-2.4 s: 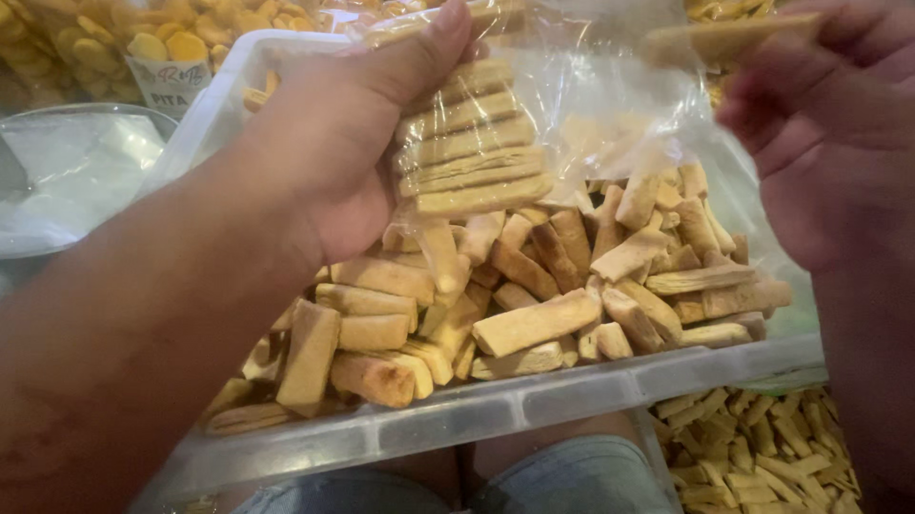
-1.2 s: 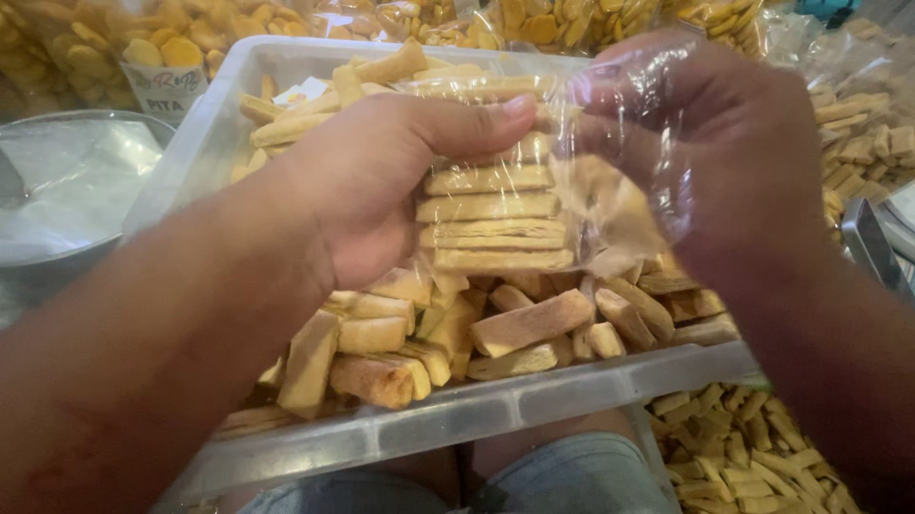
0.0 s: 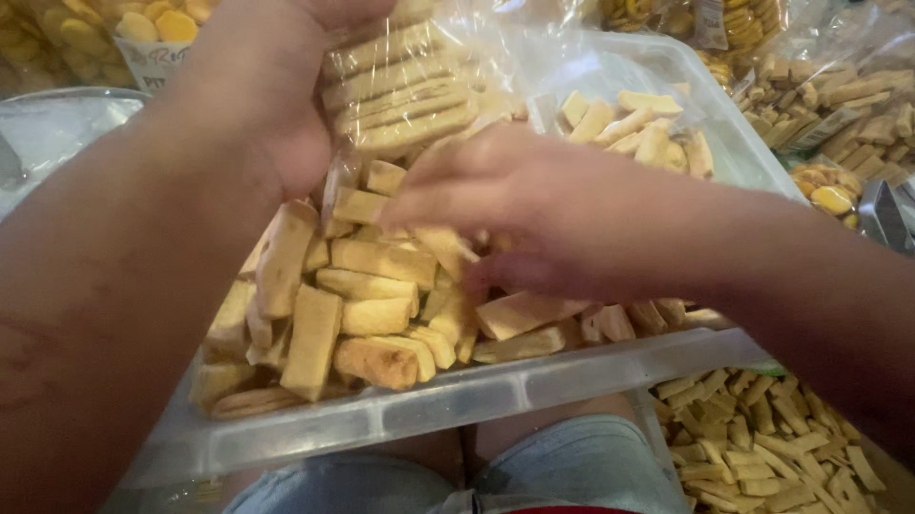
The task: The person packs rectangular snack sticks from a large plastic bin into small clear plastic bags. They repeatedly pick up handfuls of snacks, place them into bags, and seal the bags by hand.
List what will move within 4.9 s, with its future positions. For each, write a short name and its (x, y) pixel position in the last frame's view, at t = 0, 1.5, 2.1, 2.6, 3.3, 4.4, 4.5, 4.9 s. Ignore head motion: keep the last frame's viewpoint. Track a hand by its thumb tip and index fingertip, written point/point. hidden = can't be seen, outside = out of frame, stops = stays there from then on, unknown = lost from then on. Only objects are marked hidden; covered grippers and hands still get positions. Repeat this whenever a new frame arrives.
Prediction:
clear plastic bag of stacked snack sticks: (422, 79) (409, 37) (407, 51) (406, 46) (397, 46) (454, 100) (462, 102) (476, 112)
rectangular snack stick: hidden hidden hidden hidden (559, 137) (548, 52) (553, 55) (565, 60)
left hand: outside outside outside outside outside (427, 10)/(449, 33) (431, 25)/(448, 50) (458, 52)/(486, 72)
right hand: (467, 276)/(372, 220) (421, 368)/(369, 293) (408, 377)/(371, 294) (484, 155)/(418, 132) (529, 117)/(512, 85) (588, 77)/(618, 68) (579, 77)/(624, 65) (580, 80)/(623, 64)

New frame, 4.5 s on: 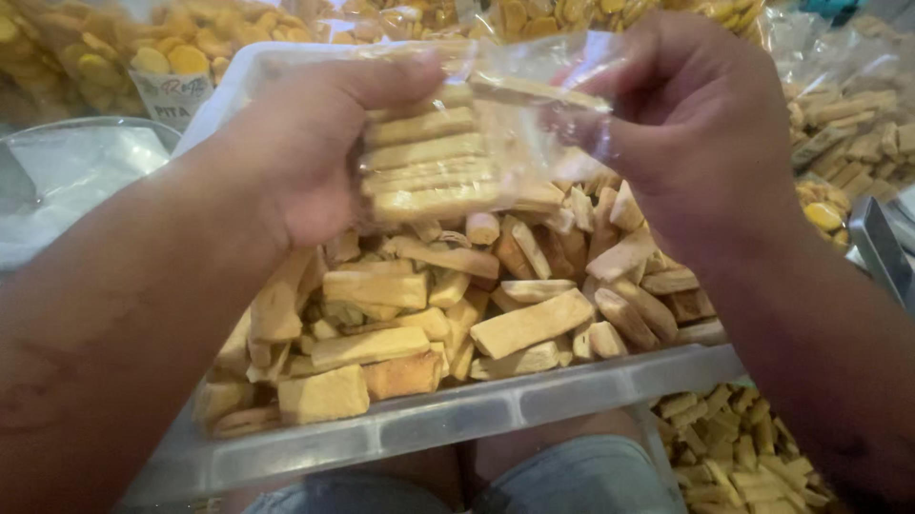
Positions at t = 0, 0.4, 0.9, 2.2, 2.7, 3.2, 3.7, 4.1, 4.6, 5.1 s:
clear plastic bag of stacked snack sticks: (457, 136) (471, 145) (476, 151) (483, 180) (495, 206) (489, 201) (495, 208) (410, 110) (404, 106) (414, 192)
rectangular snack stick: (540, 94) (551, 100) (555, 130) (518, 147) hidden hidden hidden hidden hidden hidden
left hand: (429, 67)/(445, 87) (453, 92)/(480, 108) (474, 117)/(477, 108) (505, 144)/(515, 136) (519, 174)/(519, 169) (503, 173)/(512, 171) (511, 170)/(538, 173) (342, 27)/(367, 48) outside/(377, 16) (404, 109)/(394, 120)
right hand: (565, 114)/(605, 104) (565, 117)/(603, 104) (574, 153)/(603, 130) (569, 154)/(575, 134) (550, 159)/(559, 163) (580, 156)/(587, 170) (547, 151)/(552, 119) (621, 84)/(626, 71) (469, 164)/(469, 153) (491, 168)/(469, 136)

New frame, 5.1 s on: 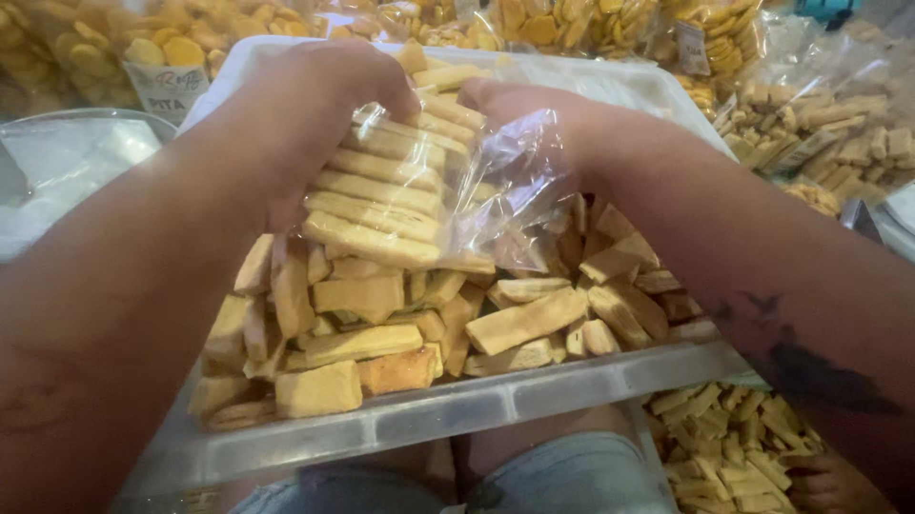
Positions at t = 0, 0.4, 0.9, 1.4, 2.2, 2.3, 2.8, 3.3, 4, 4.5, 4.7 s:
clear plastic bag of stacked snack sticks: (407, 186) (409, 166) (445, 125) (480, 117) (503, 115) (503, 114) (498, 117) (510, 132) (509, 130) (556, 141) (303, 133)
left hand: (396, 101)/(385, 113) (381, 77)/(384, 72) (389, 61)/(408, 41) (446, 56)/(478, 70) (433, 88)/(452, 120) (439, 83)/(465, 112) (440, 83)/(457, 115) (439, 105)/(452, 135) (441, 102)/(460, 134) (610, 210)/(559, 109) (478, 110)/(422, 32)
right hand: (485, 161)/(462, 129) (523, 82)/(514, 73) (591, 73)/(616, 72) (630, 57)/(660, 66) (615, 45)/(627, 54) (613, 41)/(634, 55) (621, 76)/(637, 69) (583, 111)/(591, 95) (569, 106)/(585, 94) (567, 123)/(577, 115) (653, 32)/(653, 29)

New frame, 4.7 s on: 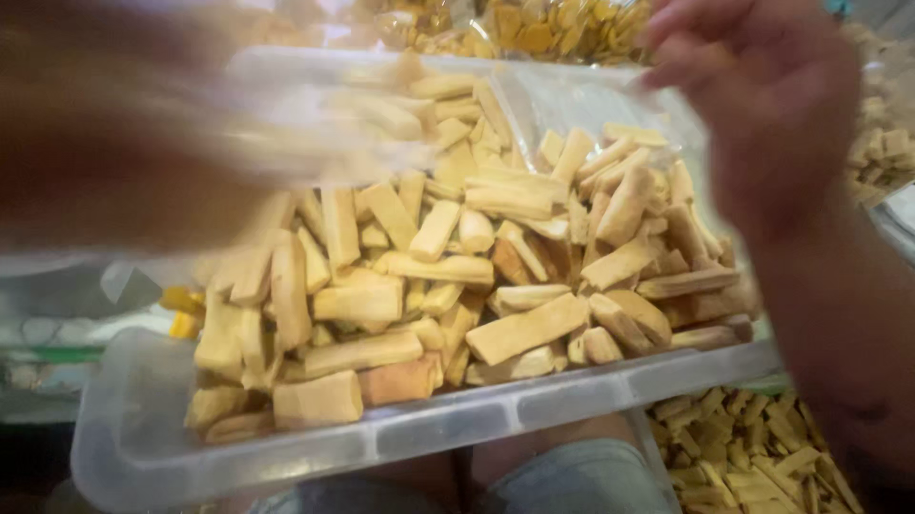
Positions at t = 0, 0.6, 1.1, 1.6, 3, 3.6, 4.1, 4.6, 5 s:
small clear plastic bag: hidden hidden (550, 82) (521, 110) (476, 193) (486, 115) (517, 74) (516, 102) (486, 116)
left hand: (485, 122)/(431, 46) outside outside/(425, 25) (535, 99)/(543, 84) (530, 39)/(506, 107) (524, 117)/(556, 136) outside/(424, 78) (524, 89)/(539, 88) (502, 81)/(515, 88)
right hand: (656, 48)/(656, 45) (567, 112)/(578, 86) (562, 69)/(569, 67) (569, 37)/(561, 18) (617, 12)/(619, 94) outside/(529, 13) (501, 219)/(498, 35) (505, 238)/(470, 155) (497, 257)/(482, 194)

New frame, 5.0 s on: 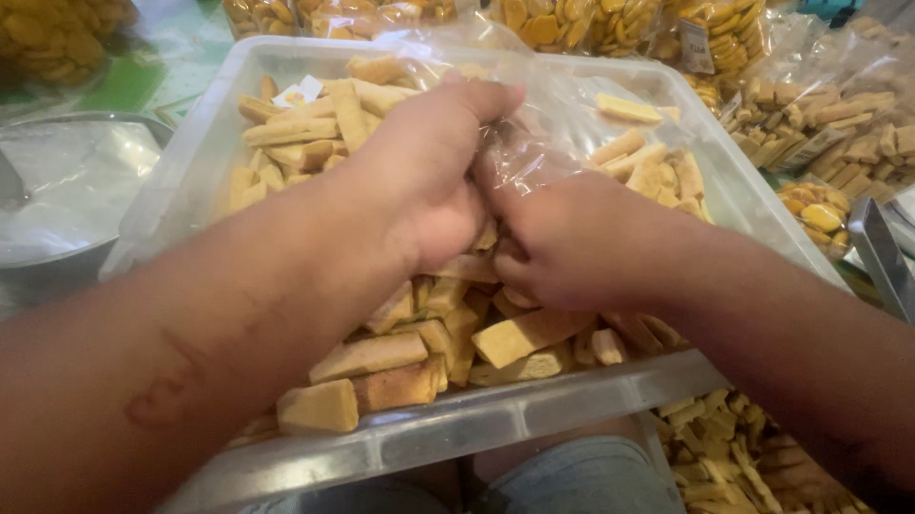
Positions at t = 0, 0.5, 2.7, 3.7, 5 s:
small clear plastic bag: (493, 114) (490, 105) (420, 69) (438, 74) (443, 69)
small bunch of snack sticks: hidden hidden (513, 180) (485, 192) (447, 202)
left hand: (511, 78)/(524, 86) (445, 40)/(486, 58) outside outside outside
right hand: (502, 259)/(488, 195) (505, 263)/(474, 187) (547, 176)/(554, 164) (488, 219)/(490, 194) (438, 211)/(419, 178)

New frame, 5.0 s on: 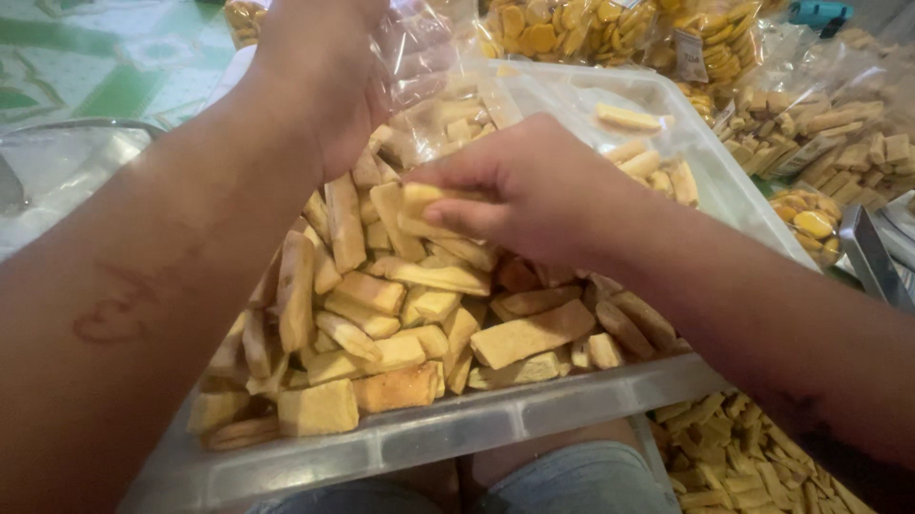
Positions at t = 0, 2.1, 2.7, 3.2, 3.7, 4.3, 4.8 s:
small clear plastic bag: (436, 79) (432, 58) (440, 46) (450, 65) (470, 143) (553, 145) (536, 157)
small bunch of snack sticks: (440, 208) (468, 241) (482, 80) (448, 88) (430, 164) (488, 166) (459, 178)
left hand: outside outside (442, 14)/(468, 27) (419, 26)/(443, 38) (506, 109)/(551, 133) (497, 118)/(511, 146) (461, 85)/(489, 127)
right hand: (432, 217)/(413, 185) (487, 251)/(445, 209) (468, 105)/(487, 77) (479, 130)/(490, 78) (483, 177)/(487, 160) (540, 183)/(536, 146) (544, 185)/(539, 174)

